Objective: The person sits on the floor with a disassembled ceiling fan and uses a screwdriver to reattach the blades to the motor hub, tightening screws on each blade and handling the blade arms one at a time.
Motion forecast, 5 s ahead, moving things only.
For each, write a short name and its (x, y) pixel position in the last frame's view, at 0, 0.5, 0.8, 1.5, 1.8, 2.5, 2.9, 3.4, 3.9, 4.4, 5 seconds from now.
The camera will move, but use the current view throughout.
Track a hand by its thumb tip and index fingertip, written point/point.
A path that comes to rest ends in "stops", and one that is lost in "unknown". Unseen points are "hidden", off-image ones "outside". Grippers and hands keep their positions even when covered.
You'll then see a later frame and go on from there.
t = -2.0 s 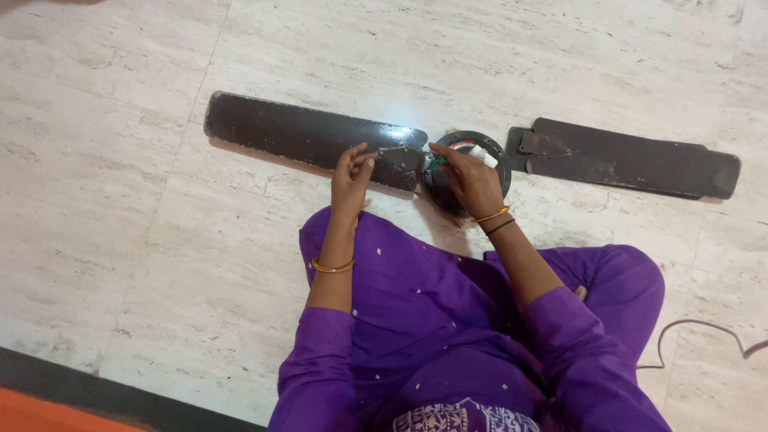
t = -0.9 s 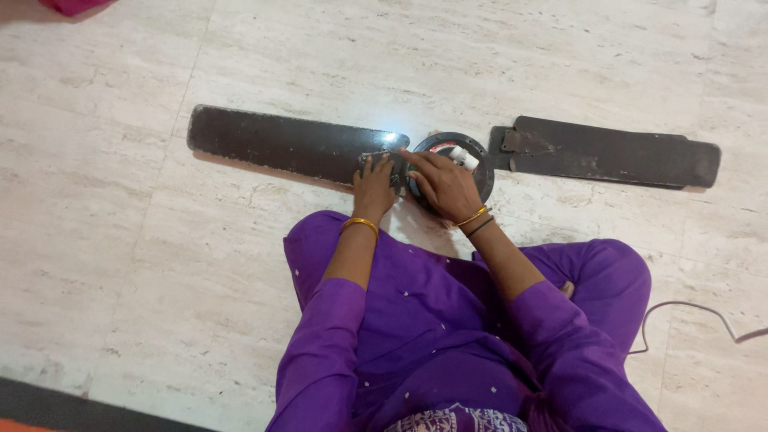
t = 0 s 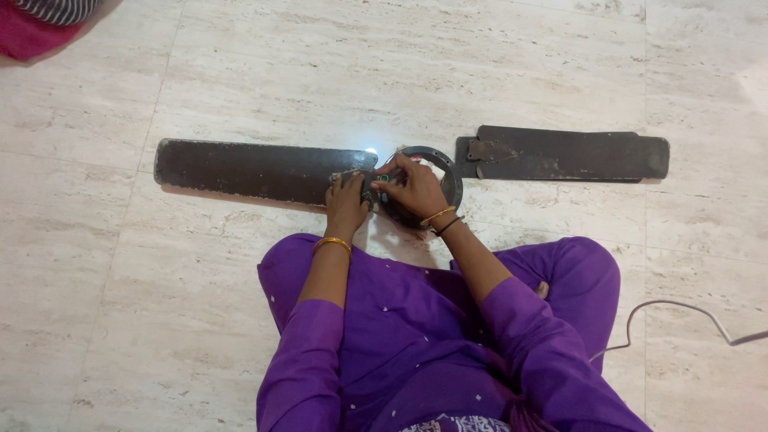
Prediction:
green-handled screwdriver: (384, 179) (384, 175) (386, 168) (390, 169) (385, 178) (393, 176) (399, 171) (399, 176) stops
left hand: (366, 203)/(360, 174) (369, 204)/(362, 174) (371, 205)/(362, 174) (373, 205)/(369, 173) (379, 200)/(375, 173) (376, 204)/(370, 171) (381, 215)/(388, 186) (383, 212)/(389, 191) (384, 216)/(391, 191) (368, 200)/(381, 166) (372, 197)/(381, 166)
right hand: (373, 185)/(381, 173) (386, 182)/(383, 167) (381, 175)/(381, 156) (377, 177)/(383, 163) (378, 188)/(378, 174) (397, 178)/(391, 152) (406, 172)/(400, 146) (404, 175)/(396, 151) (404, 174)/(397, 151) (404, 174)/(398, 152) (395, 182)/(392, 155)

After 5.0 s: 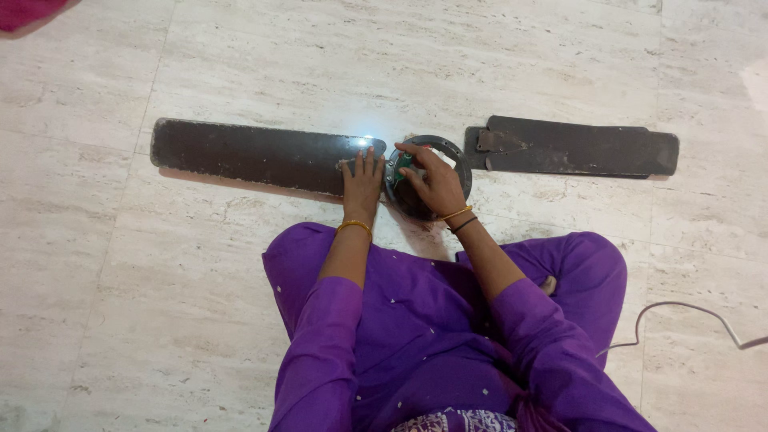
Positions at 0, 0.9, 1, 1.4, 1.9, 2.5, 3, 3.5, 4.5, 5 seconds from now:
green-handled screwdriver: (401, 167) (405, 162) (406, 161) (407, 160) (408, 165) (402, 163) (395, 163) (391, 174) (378, 175) (369, 171)
left hand: (373, 186)/(383, 154) (377, 185)/(376, 150) (376, 191)/(376, 153) (375, 188)/(376, 151) (376, 188)/(376, 151) (377, 185)/(376, 153) (377, 187)/(376, 156) (383, 188)/(375, 161) (369, 180)/(367, 165) (379, 169)/(369, 164)
right hand: (400, 171)/(398, 143) (416, 164)/(407, 147) (418, 163)/(407, 146) (414, 163)/(407, 148) (407, 167)/(416, 155) (405, 166)/(400, 153) (384, 172)/(393, 155) (390, 183)/(383, 167) (375, 173)/(370, 159) (383, 187)/(372, 162)

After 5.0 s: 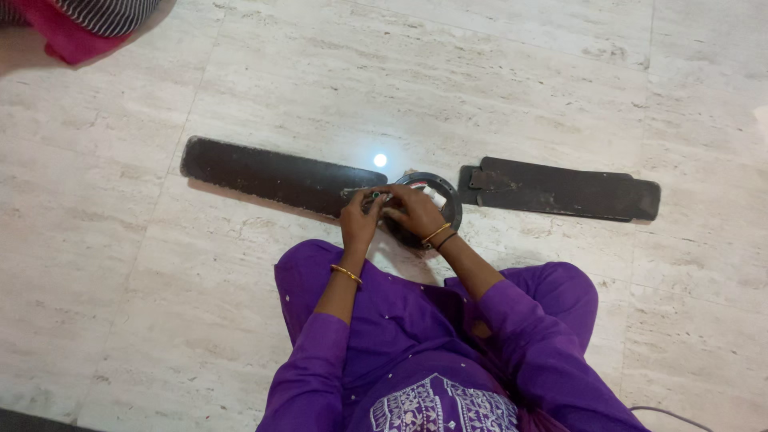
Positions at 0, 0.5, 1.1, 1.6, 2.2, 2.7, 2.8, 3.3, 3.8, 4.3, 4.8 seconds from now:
green-handled screwdriver: (373, 198) (382, 200) (441, 248) (511, 243) (495, 250) stops
dark brown fan blade: (556, 188) (556, 188) (556, 188) (556, 188) (556, 188) (556, 188) (556, 188) (556, 188) (556, 188) (558, 189) (577, 181)
left hand: (383, 196)/(374, 190) (386, 202)/(386, 190) (432, 260)/(431, 233) (419, 225)/(404, 177) (388, 244)/(367, 184) (388, 245)/(368, 187) (389, 249)/(373, 189) (413, 224)/(411, 185) (412, 223)/(408, 189) (410, 222)/(417, 189) (415, 218)/(423, 182)
right hand: (385, 213)/(376, 189) (422, 199)/(420, 189) (436, 252)/(427, 235) (499, 240)/(491, 233) (484, 248)/(474, 240) (484, 222)/(491, 199) (479, 221)/(486, 194) (494, 204)/(512, 196) (503, 204)/(547, 187) (456, 204)/(471, 162) (489, 202)/(471, 182)

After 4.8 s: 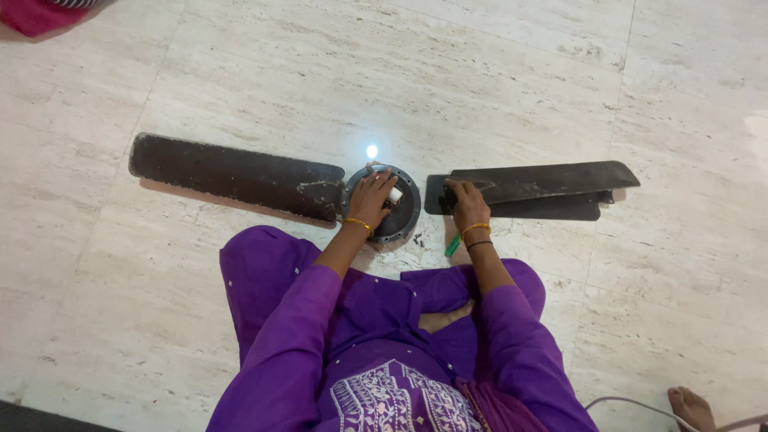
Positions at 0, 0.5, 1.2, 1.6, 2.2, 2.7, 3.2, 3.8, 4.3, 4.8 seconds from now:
dark brown fan blade: (540, 181) (543, 182) (516, 183) (482, 135) (475, 93) (471, 80) (475, 87) (485, 86) (480, 95) (486, 97)
left hand: (389, 211)/(398, 174) (451, 195)/(447, 194) (461, 196)/(466, 196) (427, 180)/(421, 168) (401, 167)/(394, 146) (413, 165)/(403, 125) (415, 151)/(408, 138) (418, 158)/(421, 146) (416, 161)/(420, 150) (419, 163)/(421, 153)
right hand: (462, 197)/(445, 176) (496, 193)/(519, 155) (486, 237)/(524, 217) (447, 207)/(466, 181) (432, 172)/(451, 151) (427, 171)/(446, 148) (428, 179)/(444, 154) (429, 183)/(447, 162) (427, 248)/(427, 235) (423, 267)/(420, 261)

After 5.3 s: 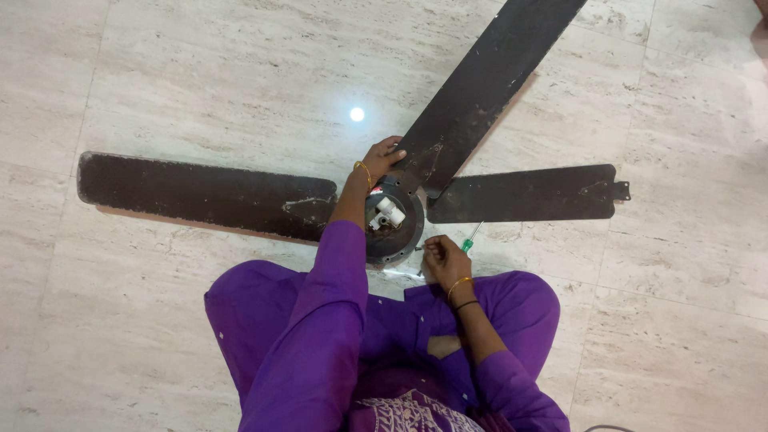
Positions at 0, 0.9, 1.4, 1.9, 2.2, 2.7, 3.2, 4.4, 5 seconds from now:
small metal screw: (419, 247) (414, 190) stops
right hand: (427, 251)/(429, 242) (414, 193)/(415, 186) (412, 194)/(412, 190) (413, 194)/(411, 190) (416, 198)/(409, 190) (416, 190)/(416, 186) (418, 193)/(419, 191) (415, 192)/(420, 189) (413, 188)/(422, 190)

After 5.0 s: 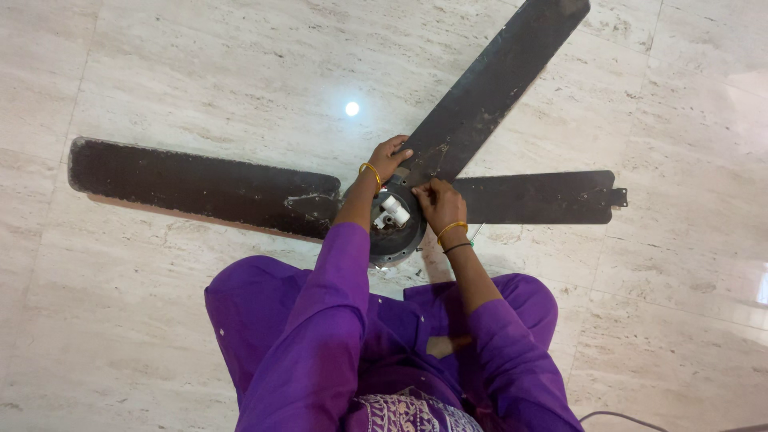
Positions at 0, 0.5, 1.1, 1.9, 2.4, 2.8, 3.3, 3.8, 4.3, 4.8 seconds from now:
small metal screw: hidden hidden hidden (424, 248) (446, 222) (419, 176) (415, 183) stops
left hand: (420, 147)/(418, 130) (420, 146)/(419, 130) (419, 147)/(417, 130) (420, 146)/(418, 129) (423, 147)/(421, 130) (424, 149)/(421, 130) (426, 152)/(429, 141) stops
right hand: (413, 187)/(422, 189) (412, 187)/(426, 192) (417, 193)/(421, 191) (425, 245)/(431, 238) (447, 223)/(449, 218) (420, 175)/(420, 169) (419, 184)/(420, 172) (416, 184)/(411, 173) (412, 184)/(416, 182) (410, 185)/(414, 182)

